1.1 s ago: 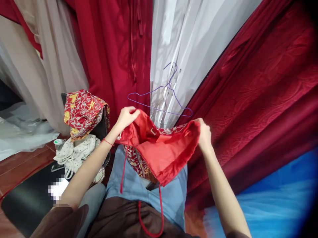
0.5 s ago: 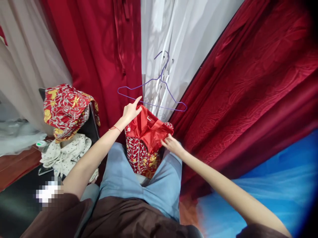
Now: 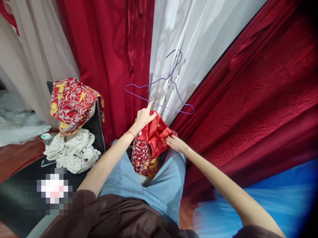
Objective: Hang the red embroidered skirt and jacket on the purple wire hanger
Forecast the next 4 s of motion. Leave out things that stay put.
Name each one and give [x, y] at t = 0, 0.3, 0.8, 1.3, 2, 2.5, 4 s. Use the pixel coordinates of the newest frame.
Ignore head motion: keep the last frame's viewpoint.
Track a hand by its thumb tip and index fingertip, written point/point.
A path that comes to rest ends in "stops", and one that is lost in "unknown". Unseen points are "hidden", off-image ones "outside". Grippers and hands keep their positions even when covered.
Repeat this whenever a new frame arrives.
red embroidered skirt: [150, 144] [153, 140] [154, 141] [157, 142] [152, 141] [152, 144] [157, 143]
left hand: [153, 112]/[151, 101] [146, 108]/[149, 101] [146, 109]/[146, 106] [151, 113]/[150, 113] [147, 114]/[146, 113] [146, 112]/[146, 113] [150, 109]/[146, 110]
right hand: [170, 144]/[166, 141] [181, 133]/[180, 134] [193, 125]/[192, 126] [241, 52]/[223, 65] [181, 131]/[174, 128] [181, 134]/[178, 134] [196, 117]/[197, 120]

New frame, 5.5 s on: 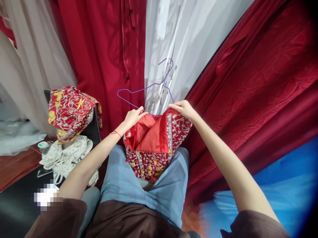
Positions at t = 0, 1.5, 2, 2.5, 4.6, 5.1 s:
red embroidered skirt: [154, 143] [149, 134] [148, 132] [152, 136] stops
purple wire hanger: [157, 97] [156, 95] [155, 94] [159, 96] [161, 90] [157, 89]
left hand: [147, 114]/[143, 111] [115, 94]/[115, 93] [114, 84]/[113, 84] [131, 94]/[127, 87] unknown

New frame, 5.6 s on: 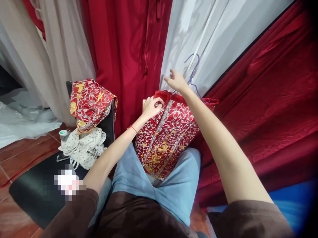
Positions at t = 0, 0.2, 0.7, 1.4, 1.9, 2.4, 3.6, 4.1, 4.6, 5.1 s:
red embroidered skirt: [167, 134] [167, 133] [168, 135] [170, 130] [171, 129] [171, 128] [167, 132] [171, 132] [167, 131] [166, 132]
left hand: [160, 104]/[163, 104] [161, 104]/[164, 101] [160, 106]/[163, 102] [157, 100]/[163, 101] [152, 125]/[153, 122] [151, 133]/[152, 132] [150, 103]/[145, 99] [150, 85]/[149, 90] [144, 87]/[144, 89] [157, 84]/[150, 87]
right hand: [165, 78]/[167, 71] [167, 76]/[167, 75] [166, 76]/[166, 72] [154, 128]/[154, 132] [155, 130]/[157, 135] [154, 130]/[154, 135] [202, 107]/[206, 103] [211, 103]/[207, 104] [210, 99]/[210, 102] [203, 99]/[204, 102]

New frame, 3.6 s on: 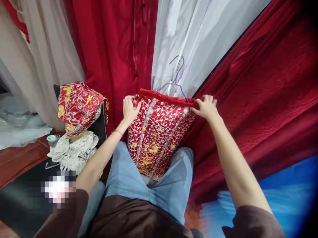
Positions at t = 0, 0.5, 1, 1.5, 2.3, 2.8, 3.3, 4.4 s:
left hand: [140, 104]/[136, 101] [140, 87]/[139, 91] [135, 89]/[134, 91] [147, 86]/[141, 89] [132, 115]/[130, 113] [137, 135]/[136, 135] [135, 135]/[135, 136] [141, 111]/[140, 120]
right hand: [191, 107]/[195, 102] [198, 102]/[195, 104] [196, 99]/[197, 102] [190, 99]/[192, 101] [176, 109]/[173, 107] [144, 127]/[141, 128] [147, 130]/[146, 133] [143, 133]/[143, 131]

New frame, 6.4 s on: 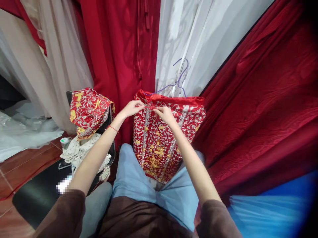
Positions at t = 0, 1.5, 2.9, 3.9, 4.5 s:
left hand: [144, 106]/[143, 106] [121, 104]/[122, 103] [147, 98]/[146, 101] [139, 92]/[140, 95] [150, 104]/[148, 106]
right hand: [155, 108]/[155, 114] [172, 98]/[173, 105] [146, 100]/[147, 103] [150, 96]/[149, 101] [149, 101]/[146, 101]

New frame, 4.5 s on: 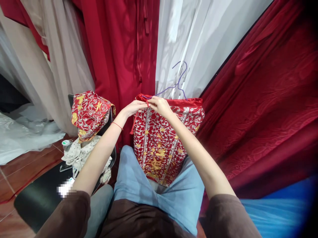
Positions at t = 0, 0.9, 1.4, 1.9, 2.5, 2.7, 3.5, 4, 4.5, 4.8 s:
red embroidered skirt: [164, 136] [165, 135] [165, 135] [166, 136] [166, 133] [166, 133] [171, 133] [171, 129] [170, 132] [173, 134]
left hand: [151, 106]/[148, 108] [138, 97]/[138, 97] [142, 99]/[142, 98] [141, 97]/[142, 96] [149, 93]/[149, 93] [149, 95]/[151, 94] [150, 97]/[149, 100] [149, 100]/[149, 103] [147, 116]/[139, 108] [145, 134]/[143, 134]
right hand: [149, 104]/[146, 103] [163, 101]/[161, 98] [164, 102]/[163, 99] [196, 105]/[197, 106] [204, 99]/[201, 103] [204, 98]/[201, 103] [209, 109]/[205, 112] [209, 111]/[206, 114] [197, 126]/[204, 125] [188, 142]/[190, 143]

